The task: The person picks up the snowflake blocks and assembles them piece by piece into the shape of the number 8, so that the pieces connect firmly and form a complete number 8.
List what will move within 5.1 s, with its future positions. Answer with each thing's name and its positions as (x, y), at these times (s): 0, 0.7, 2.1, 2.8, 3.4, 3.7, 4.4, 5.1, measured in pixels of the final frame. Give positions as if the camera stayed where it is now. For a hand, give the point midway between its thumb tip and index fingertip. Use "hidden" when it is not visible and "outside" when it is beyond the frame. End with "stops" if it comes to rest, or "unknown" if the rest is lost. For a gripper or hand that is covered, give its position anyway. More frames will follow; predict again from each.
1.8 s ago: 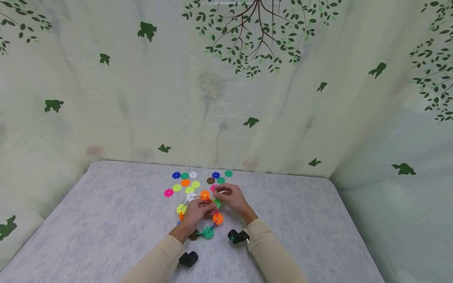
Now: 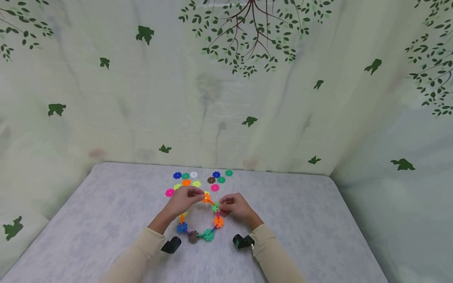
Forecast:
ring of multicolored snowflake blocks: (201, 218) (207, 228) (202, 220) (202, 218) (202, 218) (201, 218) (203, 218) (206, 221)
left hand: (199, 197) (207, 207) (208, 203) stops
right hand: (212, 205) (210, 204) (209, 191) (211, 184) (208, 189) (208, 193) (209, 195) (211, 196)

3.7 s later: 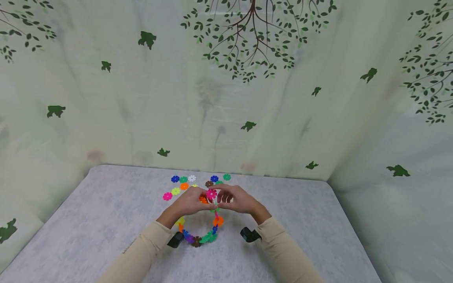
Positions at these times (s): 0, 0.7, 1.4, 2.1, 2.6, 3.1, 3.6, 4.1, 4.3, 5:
ring of multicolored snowflake blocks: (200, 222) (201, 222) (204, 225) (214, 233) stops
pink snowflake block: (212, 194) (213, 196) (214, 196) (209, 203) stops
yellow snowflake block: (203, 198) (203, 198) (203, 198) (203, 198) (203, 198) (202, 198) (205, 197) (211, 193) (209, 193) (205, 195)
left hand: (207, 206) (208, 208) (209, 206) (200, 208) (195, 208) (195, 208) (195, 208) (196, 205) stops
right hand: (206, 197) (208, 199) (209, 200) (210, 207) (204, 202) (196, 199) (199, 197) (205, 189) (201, 189) (197, 192)

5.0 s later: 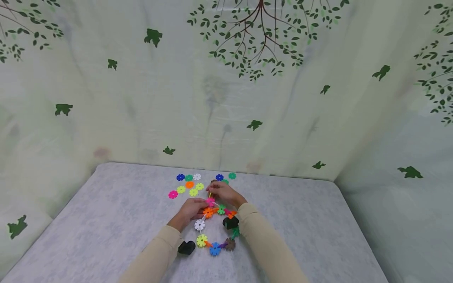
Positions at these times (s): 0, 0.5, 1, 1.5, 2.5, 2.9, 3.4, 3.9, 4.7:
green snowflake block: (226, 182) (226, 182) (226, 182) (226, 182) (226, 182) (226, 182) (226, 182) (225, 186) (209, 184)
left hand: (201, 203) (203, 202) (202, 202) (202, 204) (203, 202) (204, 199) (198, 194) stops
right hand: (202, 190) (201, 190) (202, 190) (202, 192) (204, 192) (209, 188) (218, 183) (218, 186) (202, 181)

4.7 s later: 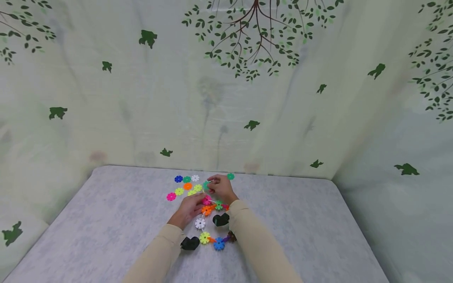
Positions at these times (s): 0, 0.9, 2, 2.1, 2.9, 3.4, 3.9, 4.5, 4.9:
ring of multicolored snowflake blocks: (218, 225) (218, 225) (219, 228) (219, 227) (234, 222) stops
pink snowflake block: (207, 200) (208, 200) (208, 203) (209, 203) (210, 209) stops
yellow snowflake block: hidden hidden (206, 196) (205, 197) (204, 205) stops
green snowflake block: (207, 186) (204, 188) (203, 191) (202, 192) (199, 202) stops
brown snowflake block: (212, 184) (212, 184) (212, 184) (212, 184) (212, 184) (211, 187) (207, 189) (203, 193) (202, 193)
left hand: (198, 193) (199, 192) (198, 194) (198, 195) (191, 204) stops
right hand: (200, 183) (198, 184) (200, 186) (203, 185) (210, 185) (206, 188) (201, 188) (194, 189) (193, 190)

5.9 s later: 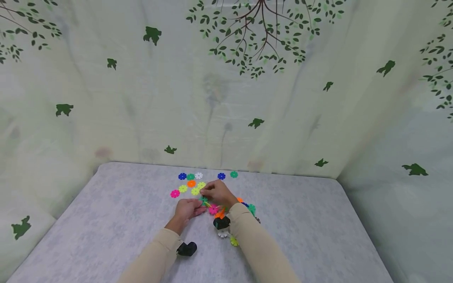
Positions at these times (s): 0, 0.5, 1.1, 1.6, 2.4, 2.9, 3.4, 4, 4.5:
dark blue snowflake block: (222, 176) (222, 176) (222, 176) (221, 175) (216, 188) (206, 191) (203, 192) (202, 195) (201, 196)
right hand: (194, 193) (194, 194) (199, 186) (214, 175) (210, 186) (201, 188) (197, 189) (196, 192) (196, 193)

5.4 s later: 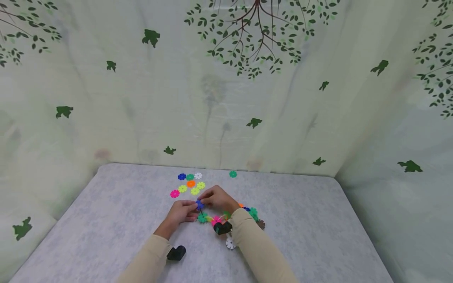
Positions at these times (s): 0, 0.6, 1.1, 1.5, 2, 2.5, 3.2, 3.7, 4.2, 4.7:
green snowflake block: (233, 175) (233, 175) (228, 180) (210, 192) (204, 197) (203, 196) (202, 198) (200, 199) stops
right hand: (193, 199) (228, 173) (222, 180) (204, 190) (197, 192) (196, 194) (195, 194) (193, 195) (194, 197) (200, 188)

